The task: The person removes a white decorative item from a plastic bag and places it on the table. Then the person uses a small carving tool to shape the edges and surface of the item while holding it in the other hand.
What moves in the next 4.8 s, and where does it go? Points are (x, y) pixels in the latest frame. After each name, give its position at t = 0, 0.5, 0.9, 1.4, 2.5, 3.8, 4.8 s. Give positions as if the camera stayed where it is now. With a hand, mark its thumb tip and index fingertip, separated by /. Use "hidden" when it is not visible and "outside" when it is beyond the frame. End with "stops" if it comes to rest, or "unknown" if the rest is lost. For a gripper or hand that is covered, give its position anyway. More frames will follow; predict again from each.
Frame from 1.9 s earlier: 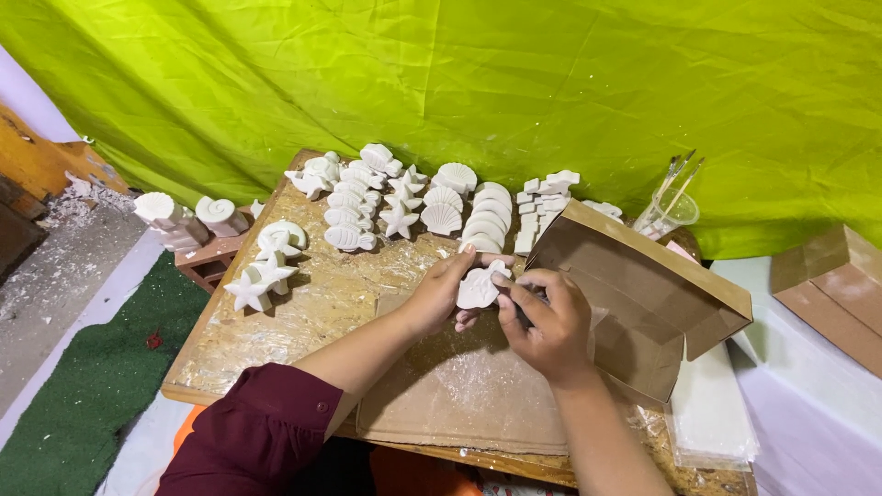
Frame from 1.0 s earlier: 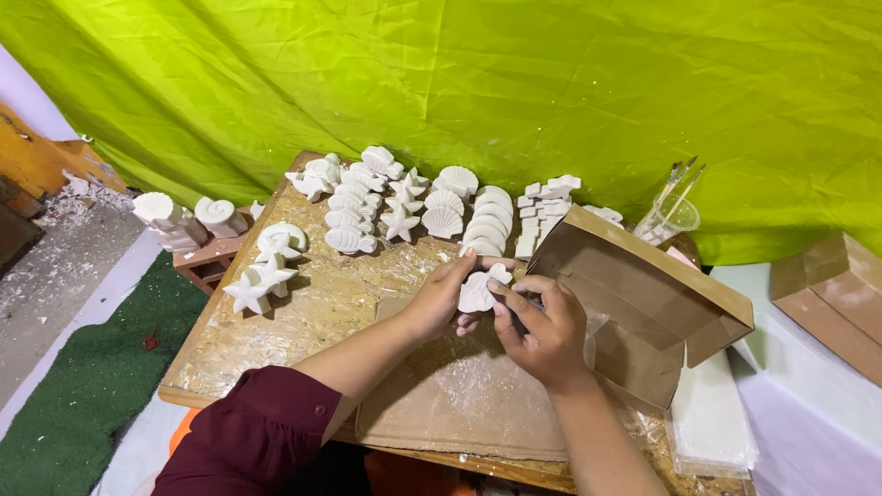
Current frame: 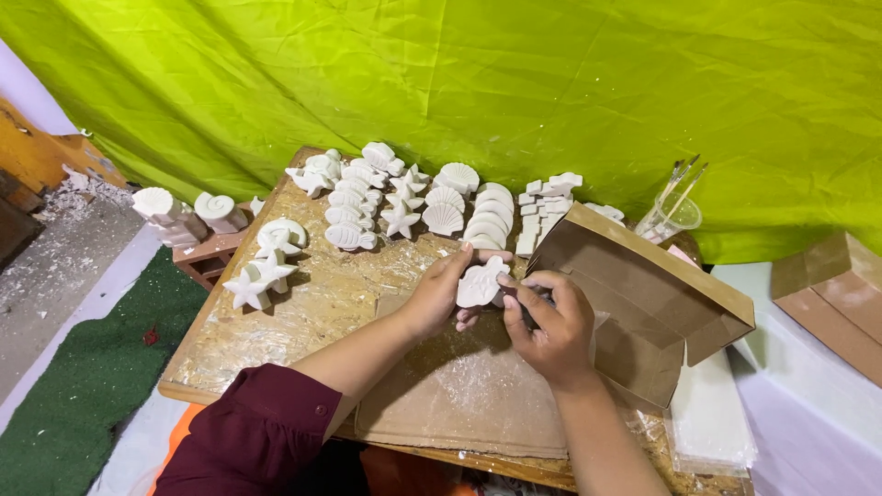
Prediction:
small metal carving tool: (515, 284) (513, 287) (509, 289) (496, 298) (488, 298) (476, 304) (487, 297)
left hand: (471, 246)/(504, 262) (466, 245)/(500, 255) (466, 243)/(498, 254) (456, 239)/(501, 255) (424, 243)/(505, 270) (428, 246)/(508, 284) (435, 241)/(504, 276)
right hand: (509, 298)/(507, 282) (503, 303)/(499, 286) (502, 305)/(498, 287) (488, 312)/(482, 294) (479, 318)/(474, 300) (471, 321)/(471, 313) (482, 311)/(481, 306)

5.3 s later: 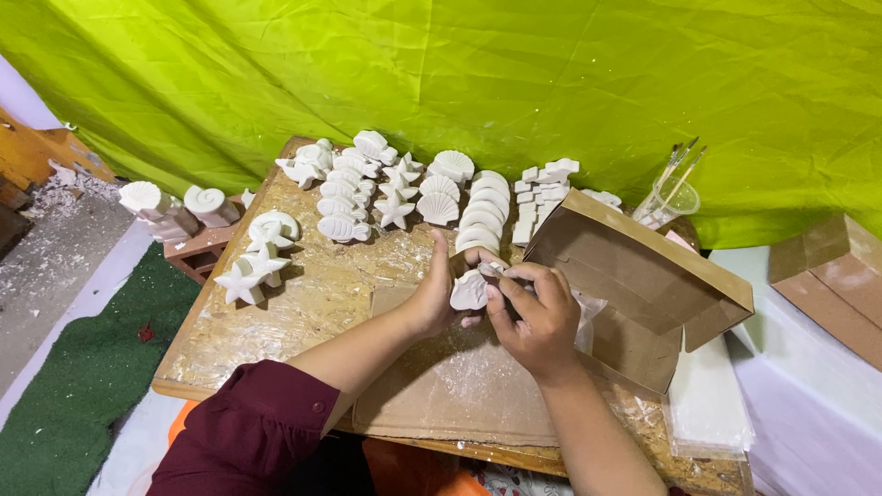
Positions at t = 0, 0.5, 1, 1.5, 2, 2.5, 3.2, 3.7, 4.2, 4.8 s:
right hand: (491, 288)/(496, 285) (498, 286)/(500, 282) (500, 282)/(506, 278) (502, 281)/(507, 276) (502, 282)/(507, 278) (507, 279)/(511, 276) (483, 294)/(487, 290) (490, 291)/(491, 285) (483, 290)/(486, 284) (497, 284)/(501, 280)

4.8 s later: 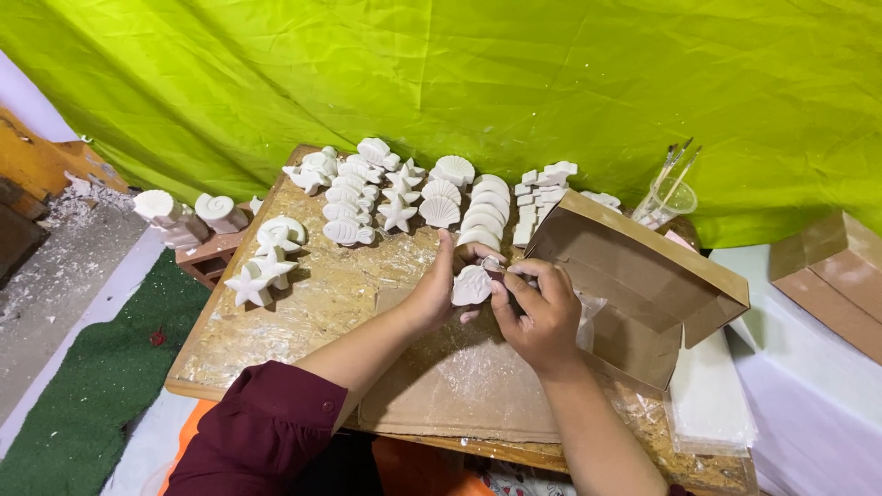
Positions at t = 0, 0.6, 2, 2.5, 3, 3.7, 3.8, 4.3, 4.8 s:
small metal carving tool: (504, 271) (510, 270) (496, 275) (485, 283) (500, 277) (507, 273) stops
right hand: (497, 283)/(501, 279) (503, 279)/(507, 277) (490, 290)/(493, 283) (479, 297)/(482, 290) (492, 292)/(497, 287) (499, 282)/(505, 279) stops

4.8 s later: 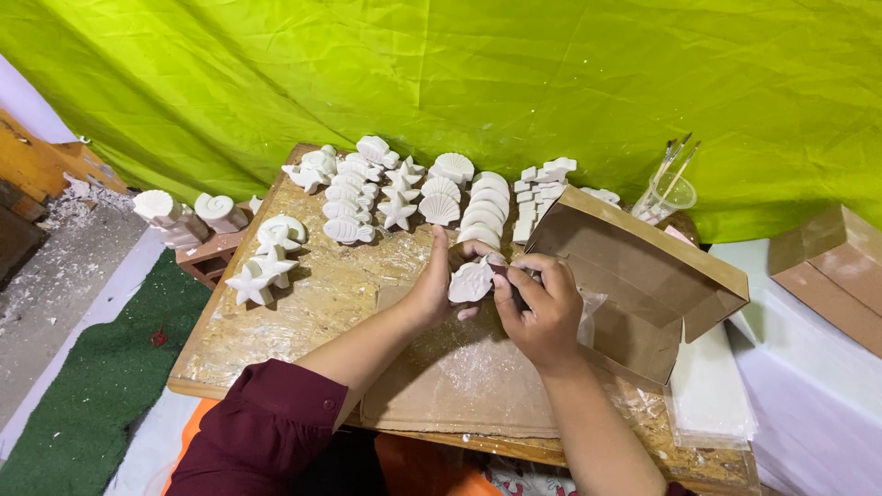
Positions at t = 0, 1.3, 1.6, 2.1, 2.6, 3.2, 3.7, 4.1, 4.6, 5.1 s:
small metal carving tool: (509, 269) (509, 270) (500, 274) (505, 271) (507, 266) (511, 264) (489, 279) stops
right hand: (499, 277)/(504, 276) (499, 280)/(504, 276) (493, 287)/(497, 283) (496, 283)/(500, 278) (503, 277)/(507, 273) (508, 272)/(513, 272) (483, 292)/(486, 285) (483, 291)/(486, 284) (481, 293)/(484, 287) (478, 296)/(479, 289)

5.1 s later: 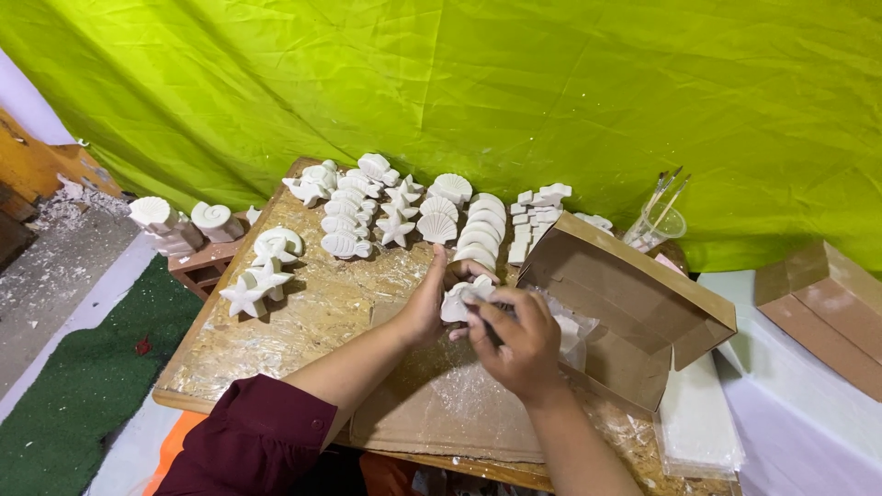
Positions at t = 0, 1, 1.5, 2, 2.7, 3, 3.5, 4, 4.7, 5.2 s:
small metal carving tool: (480, 302) (484, 298) (490, 295) (467, 305) (463, 303) (466, 301) (475, 294) (465, 306) (458, 309) (480, 296)
left hand: (434, 245)/(491, 278) (462, 269)/(487, 273) (465, 268)/(488, 268) (471, 276)/(496, 277) (470, 268)/(491, 267) (467, 264)/(489, 265) (466, 266)/(487, 266) (471, 270)/(493, 267) (467, 266)/(487, 267) (464, 263)/(483, 265)
right hand: (474, 317)/(475, 309) (477, 311)/(480, 305) (483, 309)/(487, 300) (460, 323)/(463, 312) (459, 321)/(463, 313) (460, 318)/(465, 309) (470, 310)/(474, 302) (457, 324)/(460, 314) (454, 325)/(457, 317) (474, 312)/(477, 303)

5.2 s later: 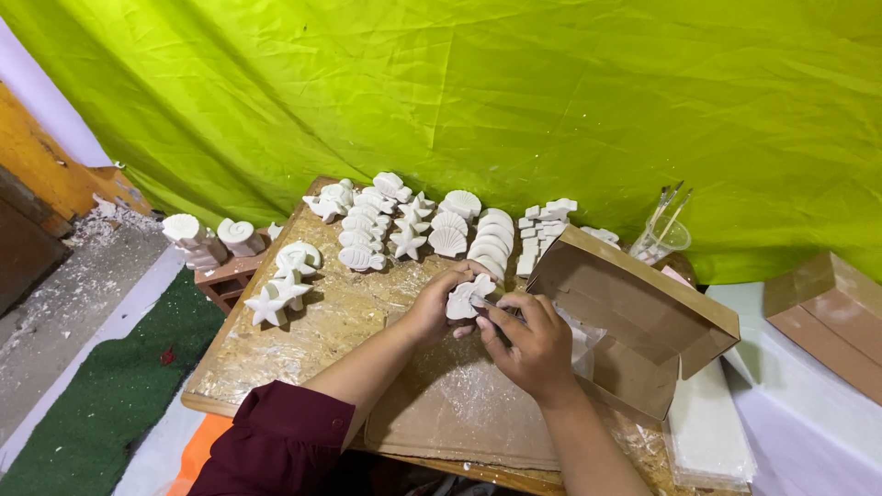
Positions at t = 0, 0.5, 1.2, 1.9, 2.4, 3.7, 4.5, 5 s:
small metal carving tool: (489, 306) (483, 310) (487, 305) (494, 303) (488, 306) (492, 301) (493, 299) (503, 293)
right hand: (484, 321)/(486, 312) (480, 325)/(485, 316) (485, 320)/(488, 314) (487, 317)/(493, 313) (482, 319)/(487, 314) (488, 315)/(493, 309) (488, 313)/(488, 302) (496, 305)/(498, 295)

